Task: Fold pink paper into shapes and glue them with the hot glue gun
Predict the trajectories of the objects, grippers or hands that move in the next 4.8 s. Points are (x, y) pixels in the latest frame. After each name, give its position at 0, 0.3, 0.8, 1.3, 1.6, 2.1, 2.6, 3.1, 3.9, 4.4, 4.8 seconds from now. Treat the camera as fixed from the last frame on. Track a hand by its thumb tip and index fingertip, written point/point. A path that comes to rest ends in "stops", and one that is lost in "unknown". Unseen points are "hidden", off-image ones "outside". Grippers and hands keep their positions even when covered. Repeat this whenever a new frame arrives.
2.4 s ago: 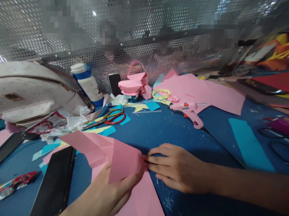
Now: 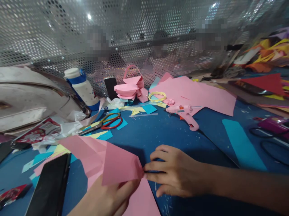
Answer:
creased pink paper sheet: (118, 173) (114, 165) (112, 171) (110, 182) (111, 188) (111, 208) (110, 186) (123, 159) (131, 143) (136, 156) (134, 160)
left hand: (122, 188)/(141, 177) (126, 192)/(142, 179) (131, 190)/(142, 183) outside/(144, 194) (125, 211)/(139, 202) outside/(120, 211) unknown
right hand: (155, 197)/(145, 180) (159, 191)/(145, 183) (155, 181)/(144, 176) (147, 187)/(137, 184) (147, 190)/(146, 182) (144, 201)/(150, 191) (139, 194)/(138, 190) (142, 170)/(133, 163) (129, 154)/(129, 154) (124, 154)/(124, 151) (121, 157)/(122, 156)

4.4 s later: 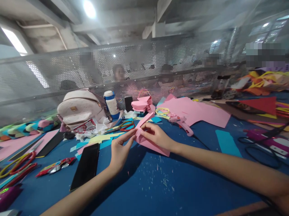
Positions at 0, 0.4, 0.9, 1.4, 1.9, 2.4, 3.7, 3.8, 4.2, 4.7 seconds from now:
creased pink paper sheet: (145, 136) (144, 138) (141, 136) (149, 145) (151, 164) (163, 172) (163, 178) (154, 176) (134, 145) (116, 122)
left hand: (136, 136)/(136, 130) (137, 137)/(137, 131) (128, 128)/(129, 126) (129, 132)/(132, 127) (128, 136)/(135, 132) (143, 163)/(144, 146) (135, 148)/(137, 147) (135, 154)/(139, 153) (155, 171)/(148, 141) (130, 141)/(128, 128)
right hand: (140, 132)/(140, 133) (138, 133)/(138, 135) (129, 125)/(130, 120) (132, 125)/(131, 124) (142, 130)/(143, 131) (150, 140)/(148, 141) (152, 138)/(147, 139) (152, 135)/(147, 135) (143, 125)/(143, 127) (127, 144)/(129, 136)

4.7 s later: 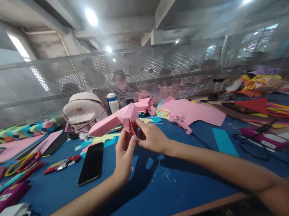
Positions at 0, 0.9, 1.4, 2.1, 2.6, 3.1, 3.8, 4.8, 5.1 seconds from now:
creased pink paper sheet: (123, 119) (131, 127) (130, 130) (136, 138) (140, 136) (139, 138) (137, 139) (137, 138) (135, 136)
left hand: (135, 135)/(133, 125) (136, 133)/(138, 130) (136, 134)/(138, 129) (134, 135)/(135, 140) (139, 142)/(142, 131) (132, 134)/(134, 138) (132, 130)/(130, 128) (130, 133)/(134, 131) (132, 133)/(135, 132)
right hand: (133, 138)/(134, 132) (141, 128)/(142, 124) (140, 129)/(137, 122) (141, 129)/(139, 122) (145, 130)/(143, 130) (143, 130)/(140, 124) (141, 135)/(137, 124) (141, 129)/(138, 127) (141, 128)/(140, 130)

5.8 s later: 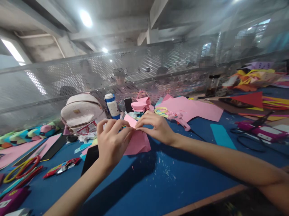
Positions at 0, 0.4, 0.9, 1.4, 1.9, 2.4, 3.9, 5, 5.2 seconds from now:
creased pink paper sheet: (136, 138) (135, 141) (134, 143) (131, 142) (138, 136) (136, 130) (156, 141) (153, 150) (160, 141)
left hand: (132, 128)/(133, 130) (132, 128)/(133, 131) (131, 128)/(133, 129) (126, 140)/(126, 144) (126, 132)/(133, 128) (129, 129)/(131, 128) (137, 139)/(141, 131) (137, 133)/(135, 124) (134, 131)/(136, 127)
right hand: (136, 129)/(136, 130) (138, 130)/(136, 128) (139, 126)/(140, 128) (142, 120)/(142, 121) (144, 120)/(144, 121) (142, 127)/(141, 126) (142, 131)/(143, 132) (137, 129)/(141, 137) (138, 122)/(136, 129)

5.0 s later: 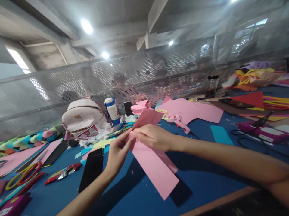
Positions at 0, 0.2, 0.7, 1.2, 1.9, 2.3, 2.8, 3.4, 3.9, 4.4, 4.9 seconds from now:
creased pink paper sheet: (151, 155) (158, 146) (160, 159) (156, 165) (153, 168) (153, 173) (151, 170) (146, 171) (145, 171) (166, 167) (171, 171)
left hand: (134, 137)/(133, 128) (132, 135)/(134, 132) (142, 143)/(141, 147) (139, 143)/(138, 148) (137, 145)/(138, 152) (137, 147)/(137, 150) (136, 146)/(137, 149) (140, 147)/(135, 146) (140, 145)/(133, 146) (135, 141)/(132, 133) (140, 151)/(138, 143)
right hand: (134, 134)/(139, 141) (135, 126)/(134, 134) (153, 122)/(149, 124) (162, 145)/(170, 145) (161, 153)/(166, 151) (161, 155)/(162, 153) (160, 151)/(165, 151) (154, 148)/(160, 151) (151, 152)/(154, 152) (155, 145)/(164, 145) (157, 155)/(155, 153)

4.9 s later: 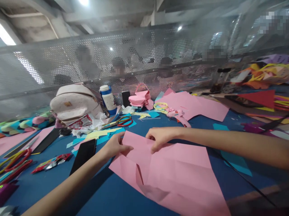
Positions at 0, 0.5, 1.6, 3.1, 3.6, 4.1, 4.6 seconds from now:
creased pink paper sheet: (167, 171) (167, 171) (153, 175) (157, 177) (155, 169) (153, 168) (152, 170)
left hand: (135, 147)/(133, 137) (132, 148)/(132, 142) (130, 146)/(130, 145) unknown
right hand: (153, 153)/(151, 150) (155, 151)/(156, 150) (149, 157)/(153, 156) (149, 156)/(153, 154) (149, 148)/(155, 149) (153, 143)/(153, 137) (154, 147)/(146, 141)

